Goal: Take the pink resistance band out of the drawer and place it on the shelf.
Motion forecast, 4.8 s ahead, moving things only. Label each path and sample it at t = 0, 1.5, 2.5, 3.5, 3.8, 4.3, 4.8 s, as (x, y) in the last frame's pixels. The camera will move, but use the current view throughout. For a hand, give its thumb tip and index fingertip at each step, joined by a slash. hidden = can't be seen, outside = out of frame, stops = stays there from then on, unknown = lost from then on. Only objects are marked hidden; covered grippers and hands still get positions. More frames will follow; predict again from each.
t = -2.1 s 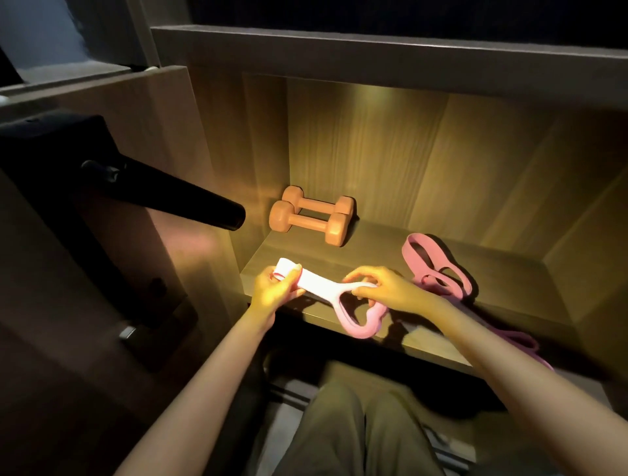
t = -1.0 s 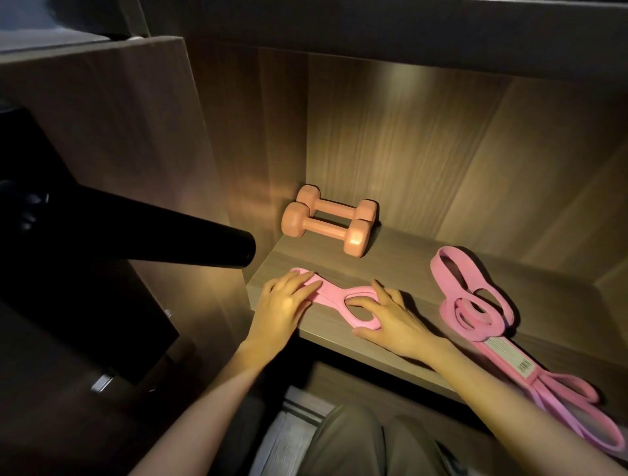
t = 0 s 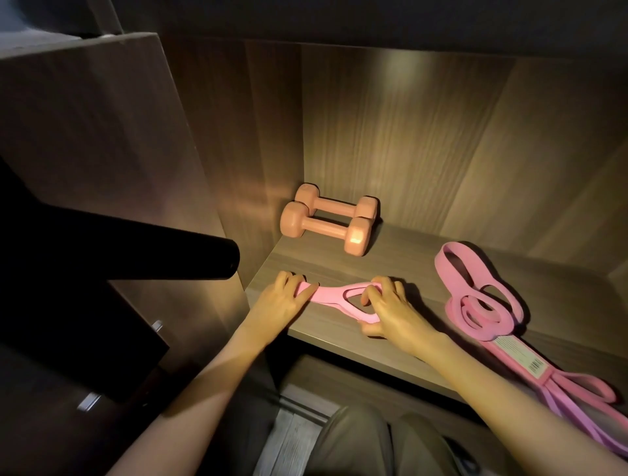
pink heart-handled resistance band: (336, 296) (324, 280) (315, 265) stops
pink heart-handled resistance band: (475, 292) (475, 292) (475, 292) (464, 277) (471, 289) (472, 285) (456, 304)
left hand: (279, 330)/(300, 295) (295, 272)/(295, 261) (287, 248)/(287, 233) (410, 279)/(414, 256) (449, 309)/(454, 291) (433, 293)/(433, 275) (454, 301)/(442, 241)
right hand: (363, 322)/(363, 302) (346, 306)/(350, 291) (333, 294)/(342, 268) (462, 306)/(459, 288) (487, 314)/(499, 297) (488, 290)/(489, 279) (480, 293)/(484, 253)

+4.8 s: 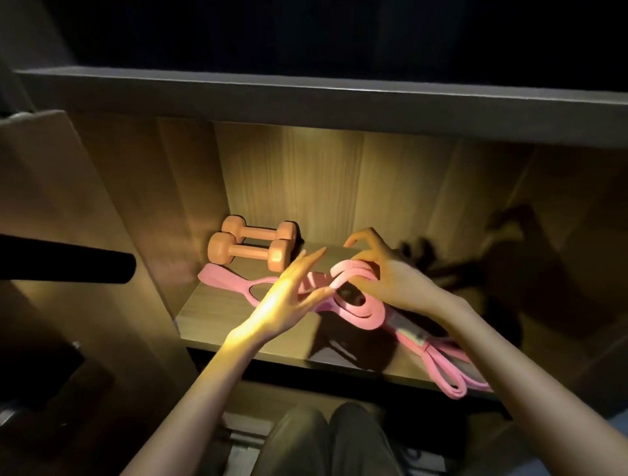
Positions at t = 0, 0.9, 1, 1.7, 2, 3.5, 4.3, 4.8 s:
pink heart-handled resistance band: (339, 292) (324, 330) (326, 335) (309, 334) (307, 334) (271, 315) (262, 304) (239, 314)
left hand: (333, 289)/(324, 246) (336, 317)/(333, 288) (337, 317)/(337, 291) (313, 305)/(318, 288) (311, 309)/(308, 300) (259, 298)/(260, 276) (223, 288)/(229, 281) (212, 318)/(217, 318)
right hand: (349, 279)/(345, 249) (345, 299)/(347, 280) (339, 296)/(339, 276) (318, 293)/(317, 269) (319, 292)/(319, 281) (265, 281)/(264, 272) (257, 333)/(281, 295) (257, 332)/(259, 307)

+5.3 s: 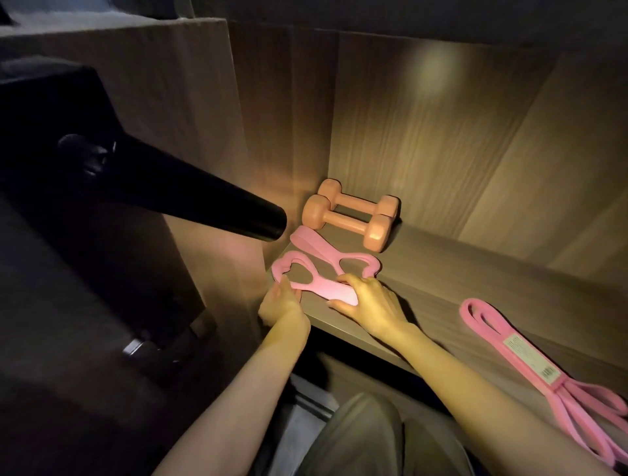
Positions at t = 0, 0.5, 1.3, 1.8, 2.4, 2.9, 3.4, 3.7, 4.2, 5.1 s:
pink loop band with label: (532, 360) (532, 360) (532, 360) (532, 360) (532, 360) (532, 360) (539, 362) (532, 360) (500, 360) (450, 326)
left hand: (289, 279)/(290, 281) (316, 291)/(290, 269) (298, 290)/(310, 269) (295, 298)/(304, 269) (291, 293)/(299, 270) (317, 283)/(330, 259) (459, 339)/(462, 319) (516, 391)/(524, 361) (489, 362)/(491, 340) (439, 347)/(437, 344)
right hand: (330, 301)/(337, 276) (357, 302)/(355, 276) (363, 310)/(354, 295) (364, 311)/(354, 287) (357, 309)/(347, 287) (392, 305)/(381, 278) (539, 368)/(535, 346) (562, 393)/(545, 369) (524, 396)/(505, 358) (471, 377)/(454, 361)

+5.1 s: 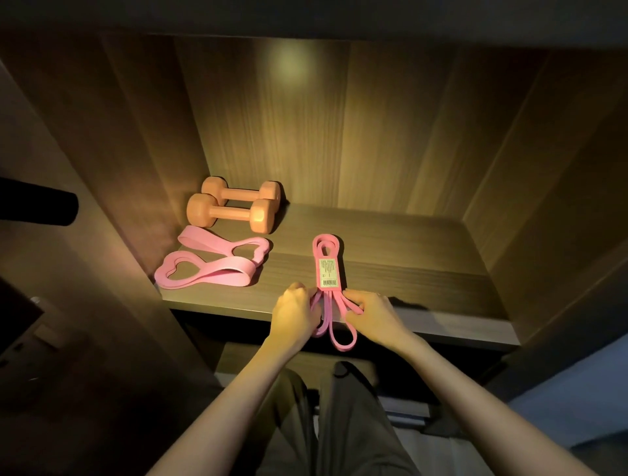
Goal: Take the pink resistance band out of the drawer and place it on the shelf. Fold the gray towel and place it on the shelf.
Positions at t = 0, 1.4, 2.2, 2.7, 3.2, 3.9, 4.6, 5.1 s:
pink loop band with label: (329, 277) (288, 234) (293, 230) stops
left hand: (319, 296)/(321, 295) (293, 270)/(294, 245) (384, 267)/(379, 247) (619, 206)/(589, 183) outside outside outside outside
right hand: (347, 312)/(334, 303) (315, 268)/(310, 248) (425, 276)/(421, 251) outside outside outside outside outside

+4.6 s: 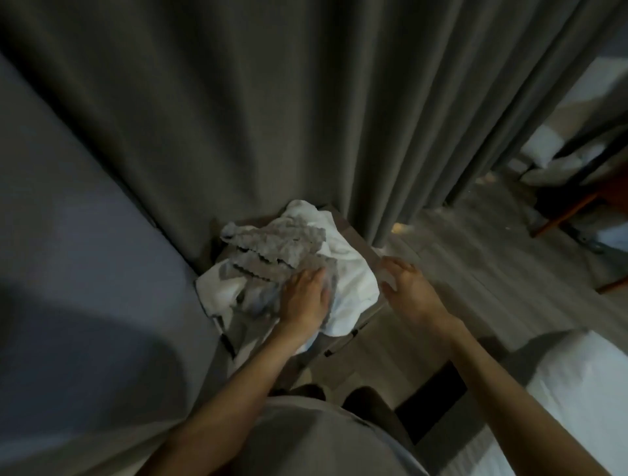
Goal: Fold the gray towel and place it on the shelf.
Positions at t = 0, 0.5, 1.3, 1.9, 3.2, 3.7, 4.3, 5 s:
bunch of gray towels: (278, 257) (278, 257) (283, 260) (289, 215) hidden hidden hidden hidden
left hand: (328, 282)/(323, 262) (279, 267)/(251, 250) (288, 272)/(265, 258) (280, 246)/(259, 230) unknown
right hand: (380, 283)/(374, 260) (327, 263)/(302, 222) (299, 280)/(270, 254) (294, 232)/(270, 205) outside unknown

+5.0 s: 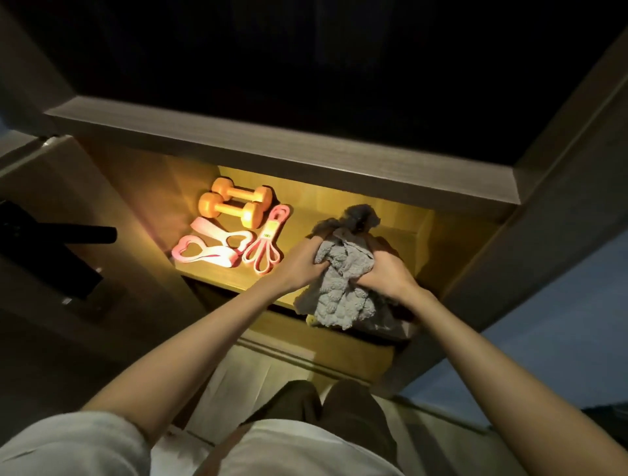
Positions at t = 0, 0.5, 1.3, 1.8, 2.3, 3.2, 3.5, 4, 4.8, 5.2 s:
bunch of gray towels: (345, 273) (227, 417) (303, 280) (265, 325) stops
gray textured towel: hidden hidden hidden (316, 256) (281, 262) (281, 299) (283, 339) (279, 300) (274, 313) (267, 341)
left hand: (329, 260)/(330, 243) (311, 295)/(320, 267) (321, 256)/(321, 235) (305, 236)/(303, 239) (266, 242)/(268, 230) (261, 273)/(265, 248) (256, 268)/(261, 266) (232, 255)/(236, 255) (269, 282)/(270, 281) (272, 297)/(282, 287)
right hand: (344, 276)/(355, 263) (319, 311)/(331, 276) (360, 272)/(361, 247) (335, 269)/(342, 256) (305, 256)/(307, 249) (308, 274)/(305, 276) (284, 294)/(291, 277) (329, 303)/(335, 300) (290, 311)/(285, 304) (276, 300)/(287, 297)

